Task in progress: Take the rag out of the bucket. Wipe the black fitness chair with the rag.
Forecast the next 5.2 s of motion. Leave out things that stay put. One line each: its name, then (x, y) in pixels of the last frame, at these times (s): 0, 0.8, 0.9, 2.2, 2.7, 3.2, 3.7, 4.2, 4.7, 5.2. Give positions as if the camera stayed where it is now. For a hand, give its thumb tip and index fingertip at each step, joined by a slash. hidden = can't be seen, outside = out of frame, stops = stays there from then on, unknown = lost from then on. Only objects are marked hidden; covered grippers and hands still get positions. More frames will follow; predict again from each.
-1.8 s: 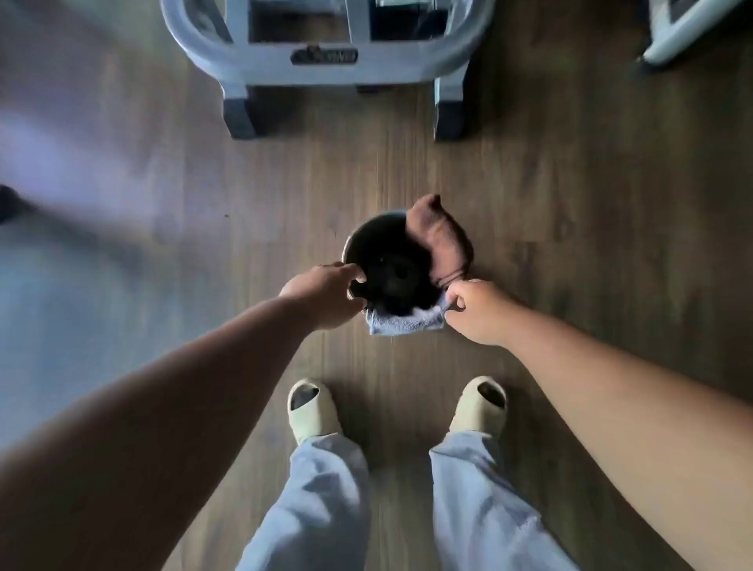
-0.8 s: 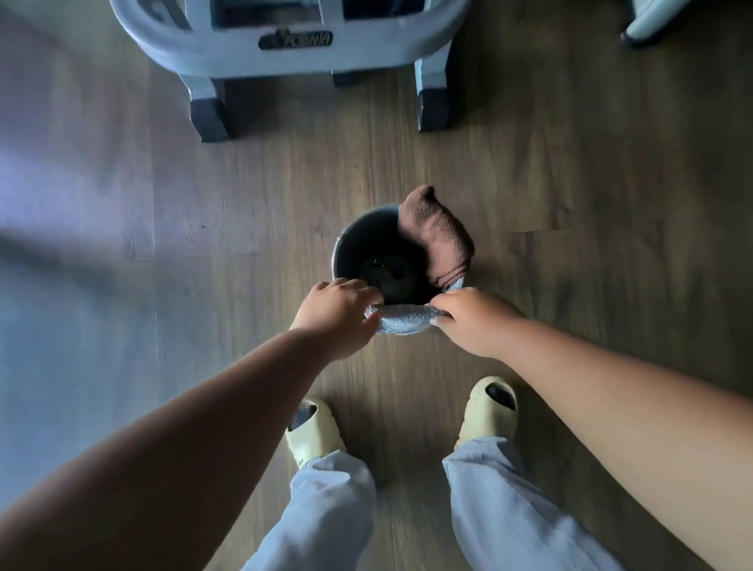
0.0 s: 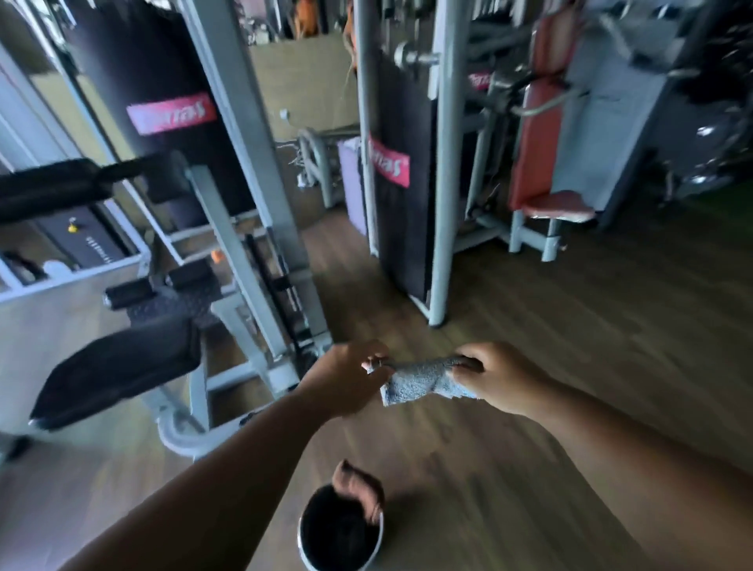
light grey-blue rag: (421, 379) (741, 277) (746, 262) outside outside outside outside outside outside outside
left hand: (387, 370)/(390, 366) (679, 238)/(679, 240) (693, 220)/(690, 222) outside outside outside outside outside outside outside
right hand: (450, 372)/(457, 373) (743, 257)/(720, 254) outside/(744, 239) outside outside outside outside outside outside outside

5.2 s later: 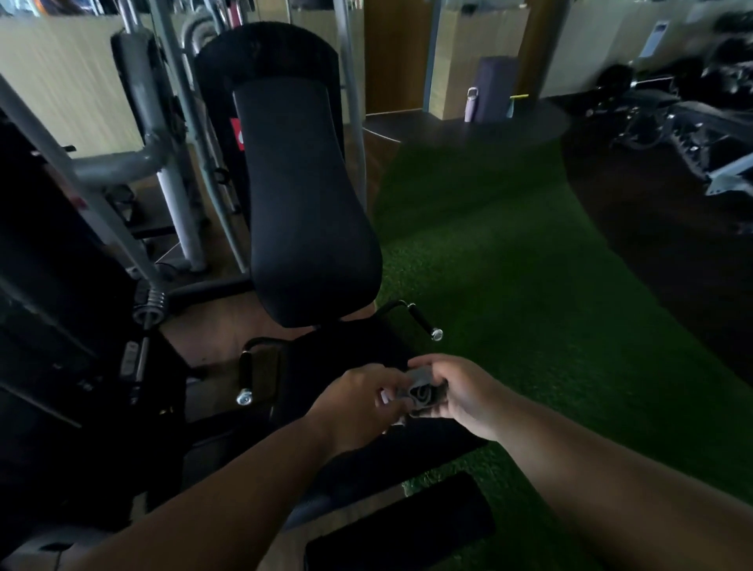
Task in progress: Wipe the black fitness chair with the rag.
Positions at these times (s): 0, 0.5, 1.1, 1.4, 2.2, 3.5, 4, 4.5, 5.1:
light grey-blue rag: (420, 392) (423, 374) (407, 356) (409, 409) (421, 401) (404, 418) (388, 419) (381, 410) (400, 387)
left hand: (408, 402)/(413, 393) (385, 351)/(394, 358) (374, 370)/(376, 371) (389, 447)/(390, 448) (351, 403)/(332, 390) (350, 404)/(331, 390) (316, 410)/(298, 395) (317, 400)/(298, 386) (321, 379)/(302, 369)
right hand: (430, 379)/(408, 370) (428, 371)/(411, 353) (434, 358)/(432, 360) (446, 432)/(440, 431) (401, 396)/(405, 374) (389, 433)/(378, 408) (367, 434)/(356, 409) (366, 420)/(358, 399) (396, 394)/(380, 378)

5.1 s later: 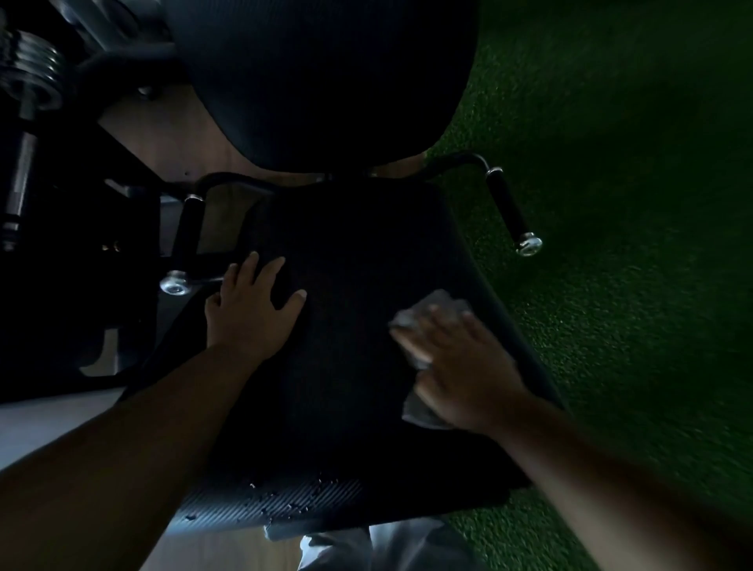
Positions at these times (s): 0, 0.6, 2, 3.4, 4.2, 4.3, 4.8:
light grey-blue rag: (438, 347) (455, 318) (408, 258) (373, 202) (354, 229) (368, 212) (328, 205)
left hand: (301, 291)/(275, 257) (300, 291)/(276, 257) (321, 245)/(295, 212) (321, 245)/(296, 211) (285, 262)/(243, 233) stops
right hand: (426, 362)/(405, 315) (433, 323)/(421, 279) (390, 274)/(370, 244) (346, 214)/(340, 185) (347, 237)/(326, 211) (357, 219)/(348, 190) (304, 213)/(300, 189)

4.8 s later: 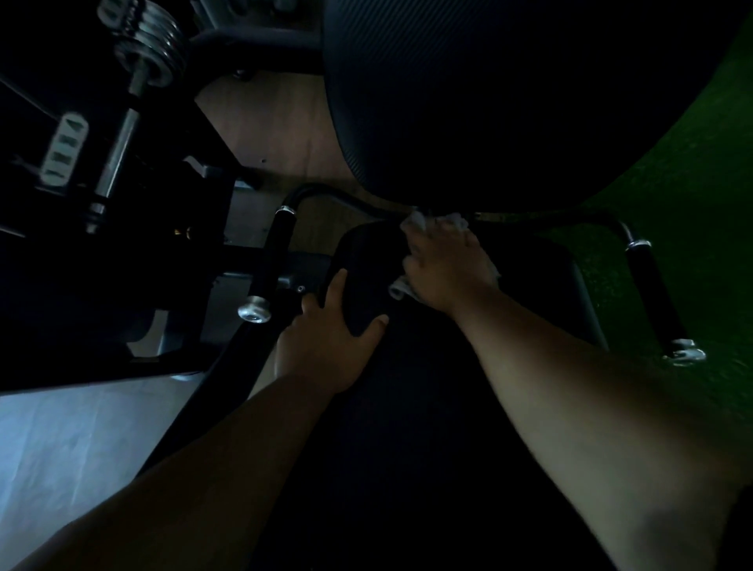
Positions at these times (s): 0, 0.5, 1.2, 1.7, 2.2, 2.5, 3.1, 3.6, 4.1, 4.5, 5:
light grey-blue rag: (437, 250) (401, 278) (431, 247) (435, 251) (368, 287) (402, 265) (381, 351) (381, 425) (455, 406) (401, 357) (398, 368)
left hand: (383, 316)/(338, 266) (349, 303)/(340, 264) (456, 252)/(441, 210) (466, 259)/(453, 216) (403, 307)/(380, 263) (434, 277)/(417, 232) (416, 369)/(401, 311) (417, 457)/(413, 376) (488, 442)/(476, 371) (442, 373)/(418, 319) (447, 385)/(423, 328)
right hand: (408, 254)/(405, 222) (452, 263)/(451, 225) (497, 286)/(504, 249) (501, 287)/(505, 249) (498, 291)/(505, 253) (469, 335)/(479, 288) (466, 391)/(477, 338) (493, 407)/(524, 357) (531, 420)/(531, 366) stops

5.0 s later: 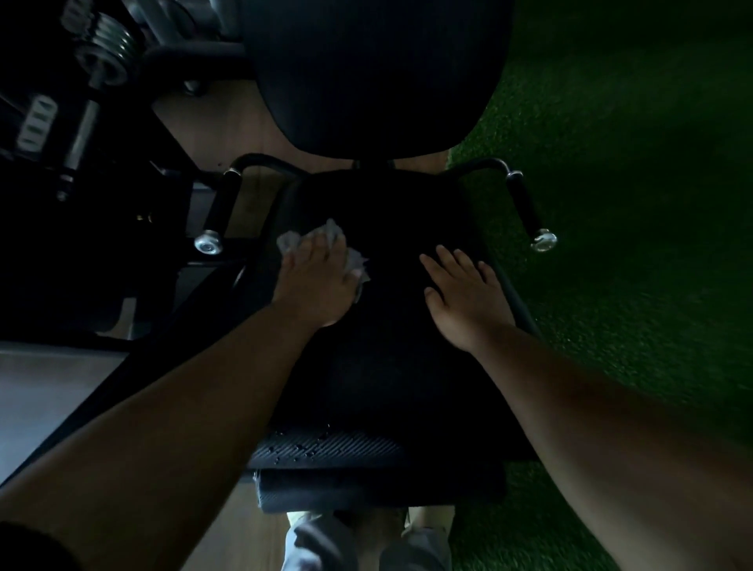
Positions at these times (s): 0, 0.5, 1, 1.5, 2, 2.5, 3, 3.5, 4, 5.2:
light grey-blue rag: (322, 260) (280, 303) (236, 285) (259, 277) (288, 298) (282, 341) (273, 404) (395, 406) (201, 372) (465, 403)
left hand: (362, 270)/(343, 235) (309, 312)/(284, 271) (250, 289)/(243, 277) (290, 286)/(268, 251) (328, 309)/(316, 269) (310, 352)/(282, 314) (321, 425)/(289, 374) (414, 457)/(404, 390) (205, 368)/(176, 366) (305, 373)/(297, 343)
right hand: (429, 284)/(426, 251) (417, 293)/(420, 256) (405, 296)/(413, 257) (404, 295)/(413, 256) (409, 302)/(412, 262) (465, 329)/(470, 289) (469, 339)/(471, 299) (475, 341)/(471, 303) (474, 341)/(470, 302) (402, 449)/(419, 379)

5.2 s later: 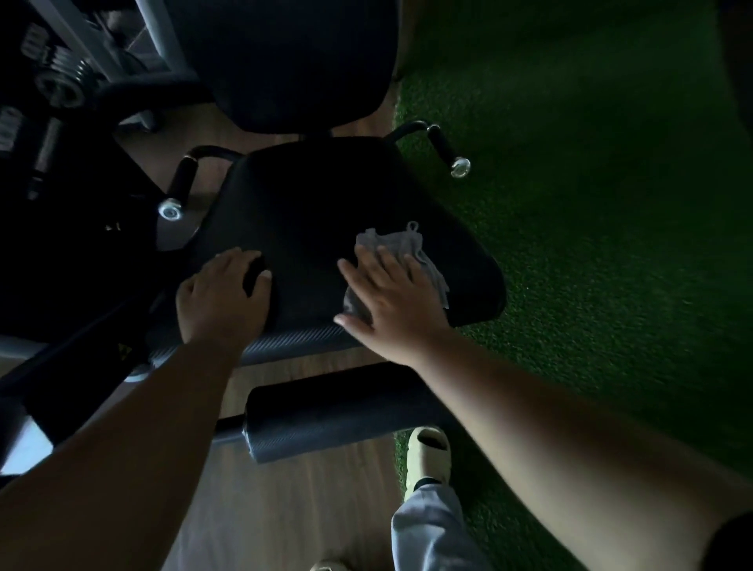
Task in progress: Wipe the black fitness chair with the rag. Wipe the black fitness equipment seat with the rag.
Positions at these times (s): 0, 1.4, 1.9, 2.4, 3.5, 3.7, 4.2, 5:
light grey-blue rag: (398, 268) (434, 220) (374, 229) (261, 221) (312, 244) (338, 233) outside hidden
left hand: (263, 273)/(254, 256) (264, 277)/(251, 256) (216, 268)/(182, 265) (177, 290)/(170, 278) (173, 289)/(173, 281) (156, 321)/(160, 325) unknown
right hand: (351, 312)/(359, 262) (421, 231)/(441, 205) (358, 267)/(350, 222) (234, 249)/(252, 213) (313, 272)/(302, 232) (339, 239)/(345, 249) outside unknown

